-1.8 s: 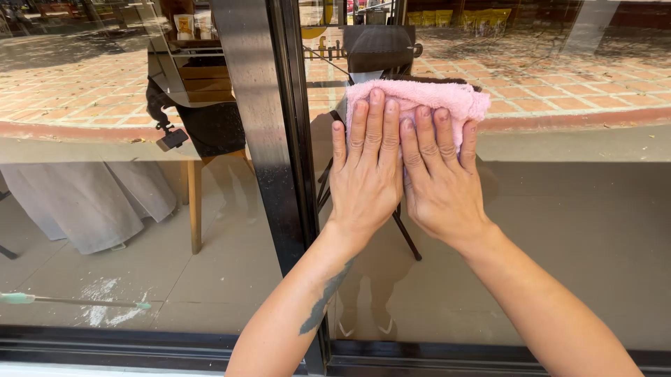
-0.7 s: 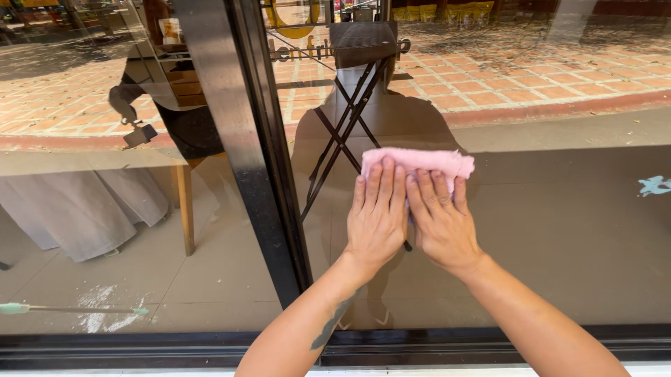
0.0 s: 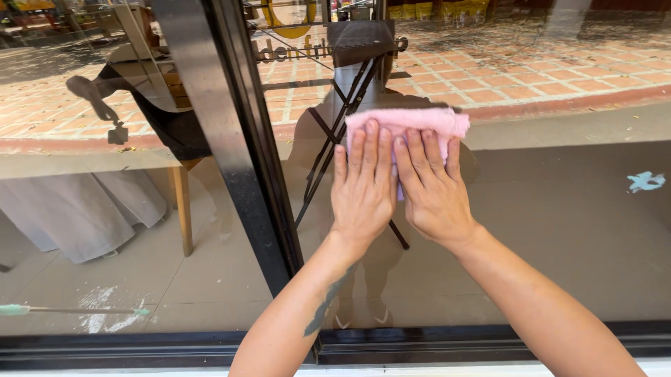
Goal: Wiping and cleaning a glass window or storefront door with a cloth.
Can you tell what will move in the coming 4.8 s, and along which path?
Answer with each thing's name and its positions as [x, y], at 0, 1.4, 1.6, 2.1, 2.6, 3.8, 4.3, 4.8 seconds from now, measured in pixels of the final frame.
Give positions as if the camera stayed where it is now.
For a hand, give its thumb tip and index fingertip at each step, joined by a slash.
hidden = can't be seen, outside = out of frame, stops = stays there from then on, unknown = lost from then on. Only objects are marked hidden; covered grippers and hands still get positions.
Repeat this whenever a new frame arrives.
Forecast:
pink cleaning cloth: [405, 134] [380, 110] [377, 108] [398, 79] [449, 62] [491, 50] [437, 68] [351, 183]
left hand: [392, 167]/[388, 129] [374, 146]/[358, 108] [374, 139]/[356, 103] [390, 117]/[379, 76] [439, 107]/[426, 58] [472, 100]/[468, 47] [425, 112]/[417, 67] [350, 211]/[336, 180]
right hand: [408, 175]/[396, 138] [380, 155]/[373, 120] [386, 151]/[370, 115] [397, 125]/[394, 85] [435, 112]/[448, 68] [470, 106]/[485, 64] [431, 115]/[430, 73] [364, 217]/[344, 190]

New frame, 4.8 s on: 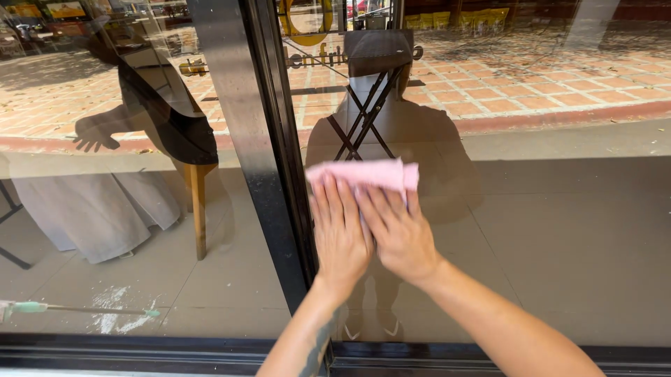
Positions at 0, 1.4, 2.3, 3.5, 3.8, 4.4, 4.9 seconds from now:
pink cleaning cloth: [363, 182] [448, 64] [481, 12] [511, 95] [495, 201] [520, 82] [464, 207]
left hand: [361, 212]/[347, 179] [442, 109]/[427, 60] [470, 70]/[466, 10] [493, 135]/[504, 88] [483, 233]/[492, 199] [519, 116]/[510, 68] [460, 236]/[457, 204]
right hand: [376, 219]/[355, 190] [448, 115]/[447, 70] [467, 75]/[482, 23] [491, 149]/[503, 111] [489, 239]/[490, 209] [509, 119]/[530, 70] [460, 239]/[464, 211]

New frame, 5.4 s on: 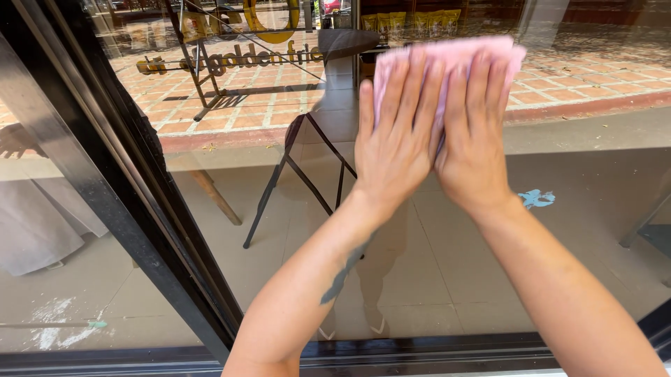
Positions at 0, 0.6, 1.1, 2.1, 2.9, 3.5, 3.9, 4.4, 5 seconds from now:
pink cleaning cloth: [446, 71] [431, 186] [467, 105] [477, 90] [506, 75] [507, 70] [519, 35] [505, 72] [501, 63]
left hand: [437, 115]/[441, 66] [427, 216]/[430, 183] [449, 144]/[470, 96] [456, 142]/[466, 91] [476, 125]/[505, 50] [491, 105]/[491, 55] [494, 75]/[499, 14] [483, 124]/[489, 59] [481, 79]/[490, 32]
right hand: [444, 108]/[454, 65] [432, 221]/[434, 192] [470, 145]/[474, 105] [467, 138]/[477, 92] [479, 133]/[517, 61] [488, 119]/[526, 73] [503, 81]/[538, 28] [488, 120]/[516, 62] [496, 82]/[525, 39]

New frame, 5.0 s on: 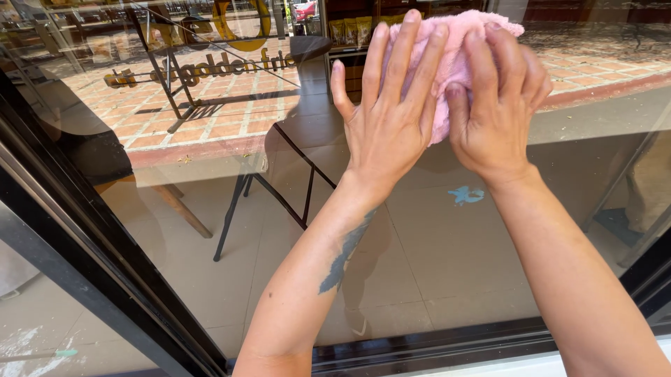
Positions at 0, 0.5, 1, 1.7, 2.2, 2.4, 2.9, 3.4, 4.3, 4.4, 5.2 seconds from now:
pink cleaning cloth: [452, 61] [439, 85] [437, 63] [423, 161] [461, 66] [446, 75] [456, 80] [460, 87] [460, 112] [457, 114] [476, 152]
left hand: [435, 78]/[438, 30] [424, 66]/[416, 42] [431, 84]/[428, 35] [418, 193]/[411, 143] [463, 100]/[444, 19] [453, 101]/[430, 36] [466, 100]/[443, 39] [467, 112]/[452, 50] [448, 156]/[441, 92] [452, 155]/[437, 95] [457, 183]/[468, 144]
right hand: [449, 80]/[470, 36] [451, 67]/[463, 56] [440, 81]/[466, 38] [429, 175]/[441, 150] [475, 65]/[494, 18] [455, 85]/[478, 36] [475, 85]/[481, 49] [477, 101]/[484, 67] [455, 129]/[477, 91] [450, 131]/[479, 89] [468, 170]/[497, 135]

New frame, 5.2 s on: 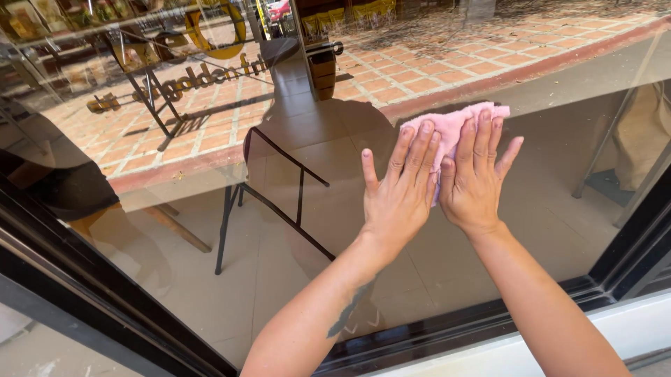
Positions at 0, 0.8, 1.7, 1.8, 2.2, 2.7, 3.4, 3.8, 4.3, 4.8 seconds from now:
pink cleaning cloth: [449, 138] [399, 22] [271, 162] [262, 151] [204, 99] [219, 98] [227, 52] [168, 73] [339, 48] [368, 137]
left hand: [432, 171]/[438, 132] [393, 47]/outside [270, 194]/[234, 156] [262, 181]/[226, 143] [207, 134]/[156, 92] [220, 129]/[169, 85] [237, 91]/[189, 44] [185, 105]/[120, 61] [334, 81]/[303, 27] [360, 162]/[339, 125]
right hand: [444, 157]/[468, 120] [400, 27]/outside [271, 180]/[272, 132] [263, 168]/[262, 117] [200, 116]/[200, 55] [219, 120]/[220, 62] [217, 75]/[239, 3] [171, 93]/[170, 29] [341, 66]/[364, 6] [366, 154]/[387, 110]

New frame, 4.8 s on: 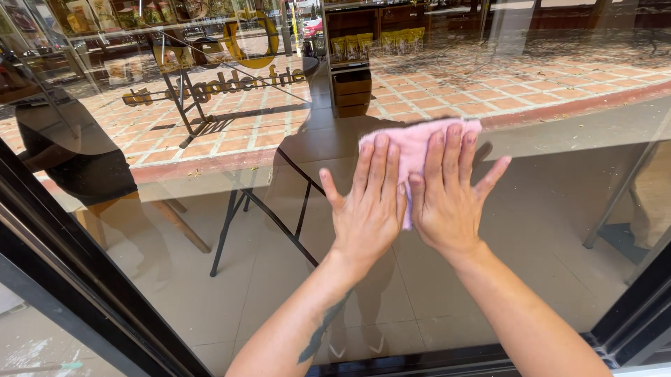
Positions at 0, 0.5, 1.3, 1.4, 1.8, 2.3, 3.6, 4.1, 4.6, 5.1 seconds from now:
pink cleaning cloth: [416, 157] [426, 68] [420, 67] [421, 65] [439, 177] [473, 61] [455, 152] [469, 120] [456, 183] [491, 99]
left hand: [404, 181]/[391, 143] [410, 94]/[395, 44] [405, 93]/[389, 40] [407, 93]/[390, 40] [424, 203]/[423, 165] [463, 83]/[447, 30] [439, 174]/[442, 132] [459, 141]/[447, 96] [450, 204]/[439, 163] [480, 121]/[464, 69]
right hand: [410, 174]/[437, 133] [420, 87]/[452, 34] [417, 82]/[446, 26] [418, 83]/[448, 28] [435, 197]/[456, 161] [475, 74]/[511, 18] [444, 181]/[469, 143] [464, 140]/[497, 95] [454, 200]/[475, 163] [490, 118]/[521, 67]

